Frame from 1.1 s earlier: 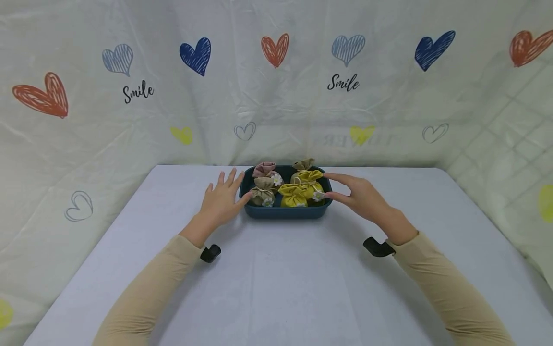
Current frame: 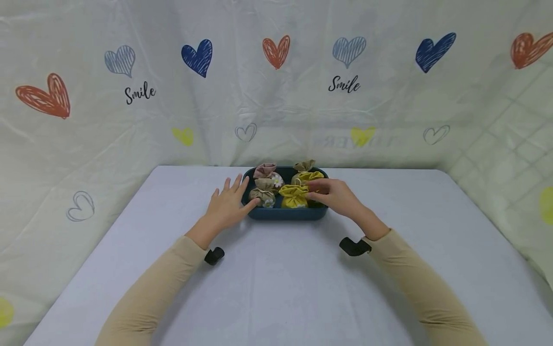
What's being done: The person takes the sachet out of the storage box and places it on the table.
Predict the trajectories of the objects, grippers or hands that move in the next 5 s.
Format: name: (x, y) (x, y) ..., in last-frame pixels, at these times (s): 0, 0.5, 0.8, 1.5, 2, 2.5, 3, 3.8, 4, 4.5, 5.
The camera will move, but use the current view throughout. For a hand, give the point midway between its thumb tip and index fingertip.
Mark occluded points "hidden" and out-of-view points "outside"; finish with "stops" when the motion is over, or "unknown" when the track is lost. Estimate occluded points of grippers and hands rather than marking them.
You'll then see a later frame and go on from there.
yellow drawstring sachet: (294, 199) (294, 199) (294, 199) (293, 199) (293, 199) (293, 198) (292, 197) (294, 193) (296, 191) (300, 190) (311, 186)
right hand: (313, 190) (309, 191) (308, 192) (308, 193) (308, 192) (307, 189) (306, 186) (308, 178) (310, 178) (316, 173) (327, 167)

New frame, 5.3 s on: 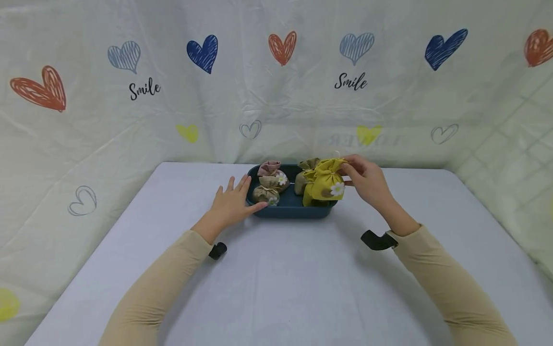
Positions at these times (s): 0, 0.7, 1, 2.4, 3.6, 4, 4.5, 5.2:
yellow drawstring sachet: (327, 184) (342, 184) (347, 185) (379, 186) (395, 190) stops
right hand: (346, 163) (358, 165) (364, 164) (397, 167) (416, 171) stops

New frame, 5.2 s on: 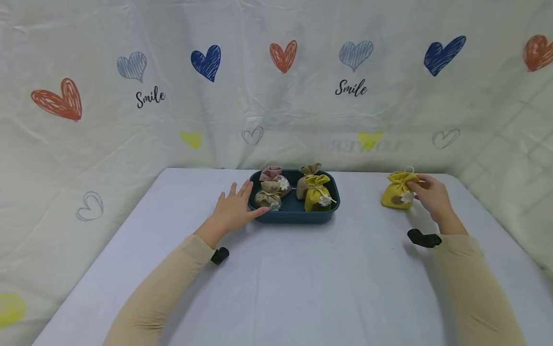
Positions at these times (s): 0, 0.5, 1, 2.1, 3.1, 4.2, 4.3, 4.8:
right hand: (419, 178) (423, 177) (431, 177) (419, 171) (380, 174) (348, 177) (345, 178) (339, 178)

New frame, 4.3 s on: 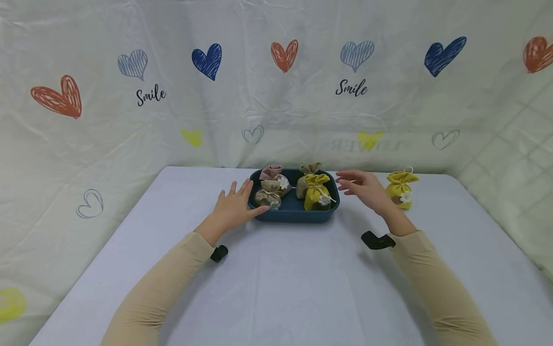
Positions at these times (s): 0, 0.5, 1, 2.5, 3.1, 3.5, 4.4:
right hand: (345, 178) (339, 178) (336, 179) (332, 178) (332, 175) (334, 171) (338, 164)

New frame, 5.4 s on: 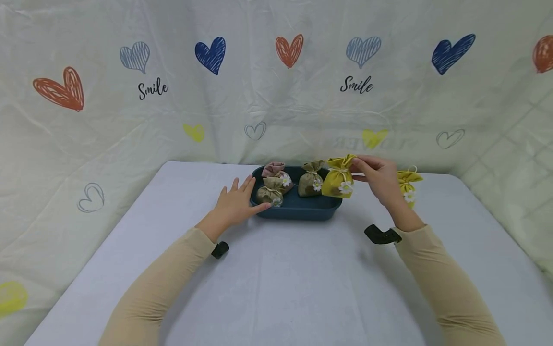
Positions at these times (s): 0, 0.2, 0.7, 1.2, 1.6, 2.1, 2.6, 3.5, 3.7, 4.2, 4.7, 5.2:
yellow drawstring sachet: (337, 180) (342, 181) (352, 184) (367, 186) (375, 188) (385, 192) (397, 192) (415, 195) (419, 196) (433, 199) stops
right hand: (360, 157) (364, 159) (376, 162) (390, 165) (400, 168) (410, 171) (425, 173) (450, 174) (453, 174) (466, 176) stops

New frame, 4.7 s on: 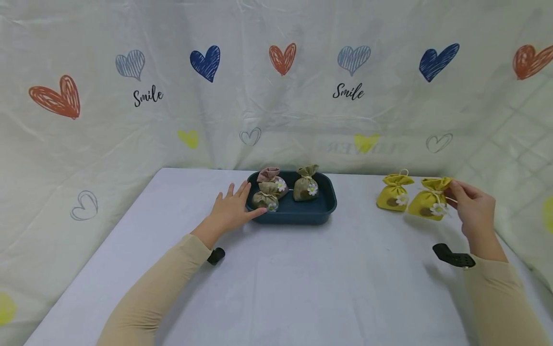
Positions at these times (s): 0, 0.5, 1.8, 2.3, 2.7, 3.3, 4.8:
right hand: (458, 180) (456, 181) (456, 185) (455, 186) (459, 190) (463, 188) (430, 178)

